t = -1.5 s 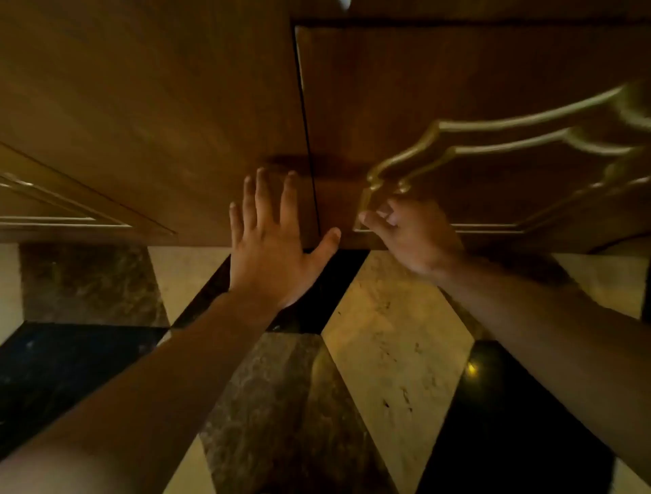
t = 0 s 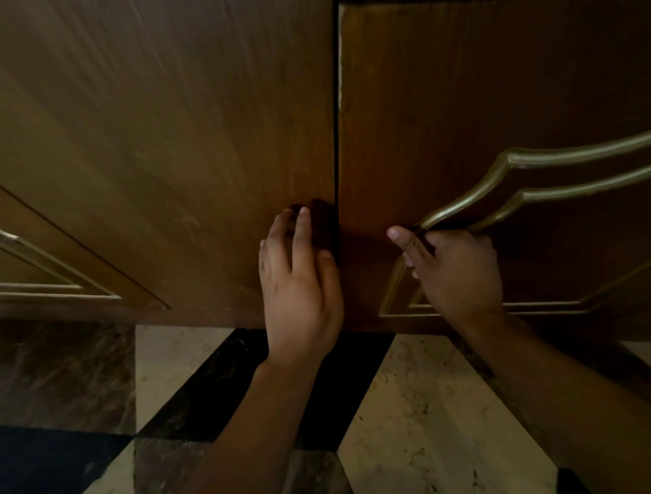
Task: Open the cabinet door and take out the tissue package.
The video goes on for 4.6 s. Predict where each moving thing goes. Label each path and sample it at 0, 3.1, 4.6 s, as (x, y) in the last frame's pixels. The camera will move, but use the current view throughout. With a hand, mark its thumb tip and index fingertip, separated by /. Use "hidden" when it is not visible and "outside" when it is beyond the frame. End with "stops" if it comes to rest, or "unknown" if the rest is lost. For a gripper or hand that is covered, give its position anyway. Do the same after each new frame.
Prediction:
wooden cabinet door with gold trim: (539, 209) outside (569, 220)
clear plastic zip bag: hidden (352, 215) (261, 271)
stack of white tissues: hidden (348, 220) (263, 272)
left hand: (319, 252)/(301, 212) (346, 259)/(373, 174) (276, 299)/(248, 258)
right hand: (398, 228)/(415, 266) outside (436, 101)/(471, 108)

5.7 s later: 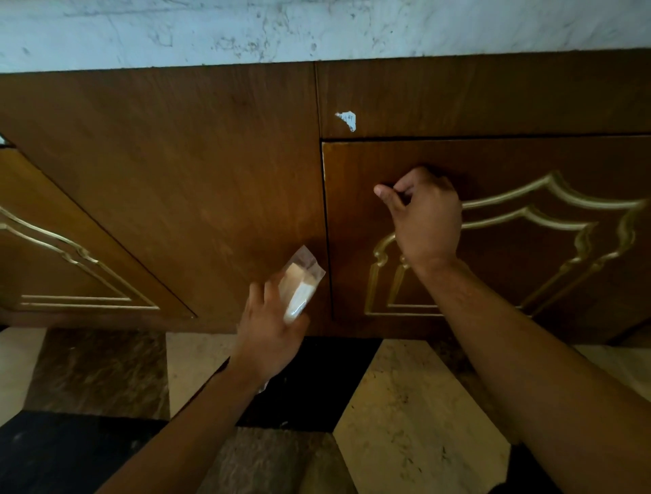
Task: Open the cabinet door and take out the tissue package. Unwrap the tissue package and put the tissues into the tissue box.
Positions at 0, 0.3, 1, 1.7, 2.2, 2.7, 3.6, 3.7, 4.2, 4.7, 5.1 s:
clear plastic zip bag: (296, 291) (306, 294) (388, 329) outside hidden hidden outside outside outside outside outside
stack of white tissues: (297, 293) (308, 296) (394, 331) outside hidden outside outside outside outside outside outside
left hand: (301, 314)/(282, 281) (312, 320)/(293, 286) (408, 364)/(376, 298) (588, 157)/(580, 197) unknown
right hand: (379, 186)/(398, 188) (362, 216)/(373, 219) (398, 334)/(391, 315) outside unknown

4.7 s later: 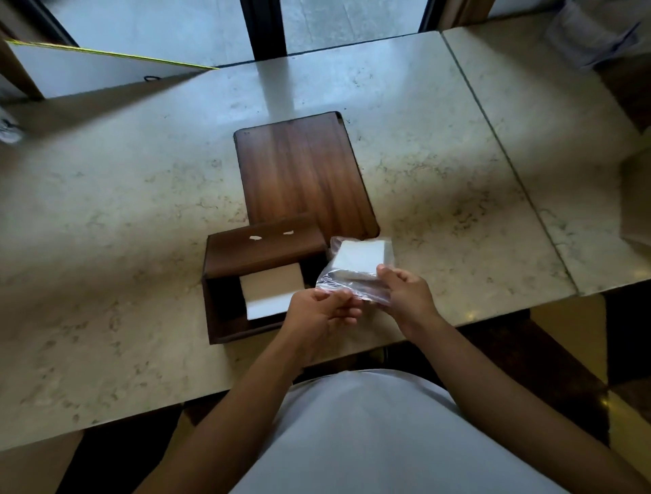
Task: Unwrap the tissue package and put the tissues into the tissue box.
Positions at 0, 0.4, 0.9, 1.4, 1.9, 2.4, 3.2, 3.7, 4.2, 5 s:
clear plastic zip bag: (358, 270) (359, 273) (355, 276) (357, 278) (357, 277) (356, 276) (359, 282) (360, 283) (371, 276) (388, 285)
stack of white tissues: (359, 258) (362, 264) (359, 268) (359, 272) (358, 270) (358, 267) (360, 274) (359, 273) (372, 267) (379, 269)
left hand: (351, 290)/(355, 300) (352, 294)/(355, 304) (349, 293)/(353, 300) (362, 297)/(362, 302) (356, 294)/(361, 290) (355, 295)/(358, 307) (348, 319)/(337, 322) (349, 305)/(359, 306) (368, 296)/(376, 312) (379, 316)/(385, 324)
right hand: (379, 267)/(375, 274) (374, 283)/(378, 278) (353, 301)/(349, 292) (361, 295)/(354, 295) (359, 293)/(357, 293) (363, 287)/(365, 291) (381, 266)/(382, 260) (374, 276)/(374, 266) (386, 298)/(378, 283) (404, 308)/(401, 305)

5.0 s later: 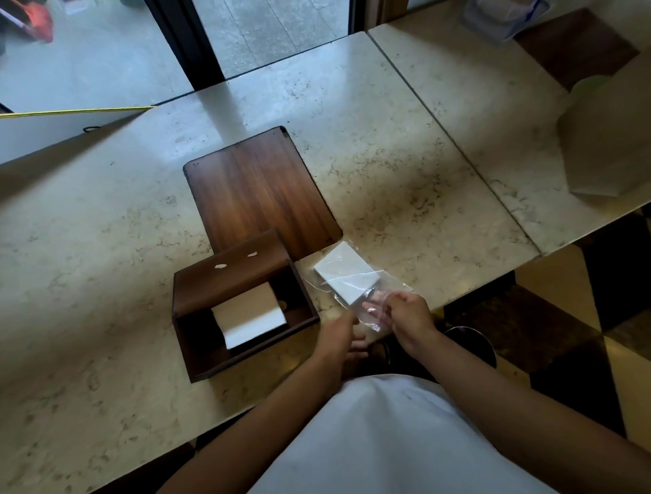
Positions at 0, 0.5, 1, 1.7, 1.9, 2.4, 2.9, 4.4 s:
clear plastic zip bag: (357, 285) (360, 283) (363, 284) (356, 277) (343, 272) (318, 265) (283, 245) (399, 258)
stack of white tissues: (346, 272) (351, 270) (353, 275) (349, 270) (343, 270) (329, 273) (383, 271) (393, 266)
left hand: (354, 318)/(361, 325) (341, 273)/(345, 287) (351, 272)/(345, 280) (350, 274)/(342, 273) (326, 262)/(323, 262) (282, 259)/(286, 259) (248, 241)/(249, 240) (360, 240)/(362, 261)
right hand: (378, 304)/(374, 302) (374, 294)/(378, 291) (380, 291)/(376, 287) (365, 281)/(365, 280) (356, 278)/(355, 277) (349, 277)/(344, 272) (400, 274)/(394, 268) (409, 264)/(403, 264)

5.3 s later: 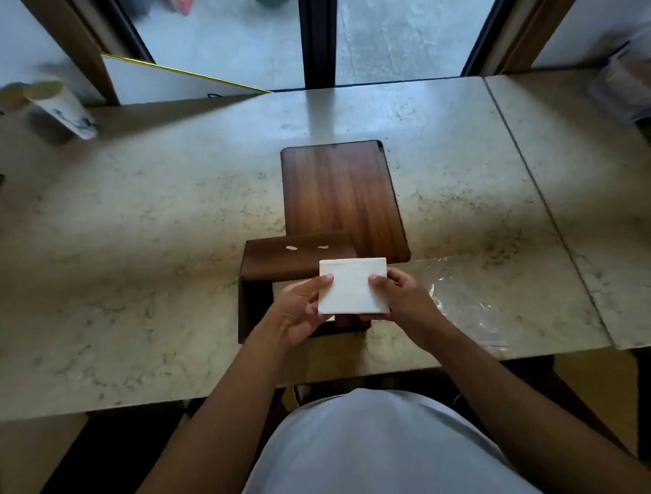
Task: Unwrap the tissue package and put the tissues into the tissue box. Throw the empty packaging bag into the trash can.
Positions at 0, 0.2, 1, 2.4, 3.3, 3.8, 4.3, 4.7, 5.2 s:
stack of white tissues: (353, 286) (327, 293) (301, 297) (302, 306) (299, 297) stops
left hand: (336, 282)/(337, 282) (308, 290)/(306, 286) (278, 294)/(276, 289) (277, 299)/(271, 306) (281, 286)/(269, 276) (371, 269)/(366, 257) (455, 296)/(449, 277) (447, 301)/(447, 259) (450, 281)/(436, 262)
right hand: (371, 275)/(367, 274) (343, 280)/(346, 278) (319, 284)/(325, 287) (319, 291)/(330, 300) (324, 288)/(331, 276) (394, 280)/(398, 270) (477, 337)/(479, 346) (473, 339)/(478, 363) (483, 346)/(492, 373)

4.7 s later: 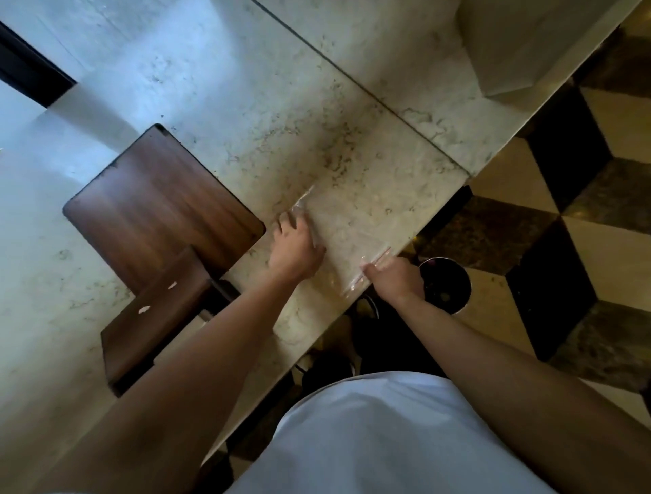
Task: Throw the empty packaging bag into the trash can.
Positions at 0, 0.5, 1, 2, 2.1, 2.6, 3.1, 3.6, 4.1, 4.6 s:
clear plastic zip bag: (341, 242) (341, 244) (346, 251) (381, 246) (411, 262) (488, 298) (469, 294) (448, 288) (445, 284) (453, 281)
left hand: (320, 245)/(297, 206) (309, 227)/(289, 216) (299, 239)/(300, 251) (332, 239)/(335, 254) (358, 243)/(358, 257) (452, 264)/(446, 270) (435, 277)/(438, 278) (426, 275)/(426, 275) (424, 276)/(419, 270) (439, 284)/(429, 275)
right hand: (361, 261)/(381, 274) (373, 260)/(390, 280) (389, 253)/(390, 262) (442, 242)/(436, 249) (469, 261)/(462, 267) (546, 318)/(537, 326) (498, 308)/(494, 310) (468, 302)/(465, 303) (469, 302)/(463, 308) (470, 300)/(472, 300)

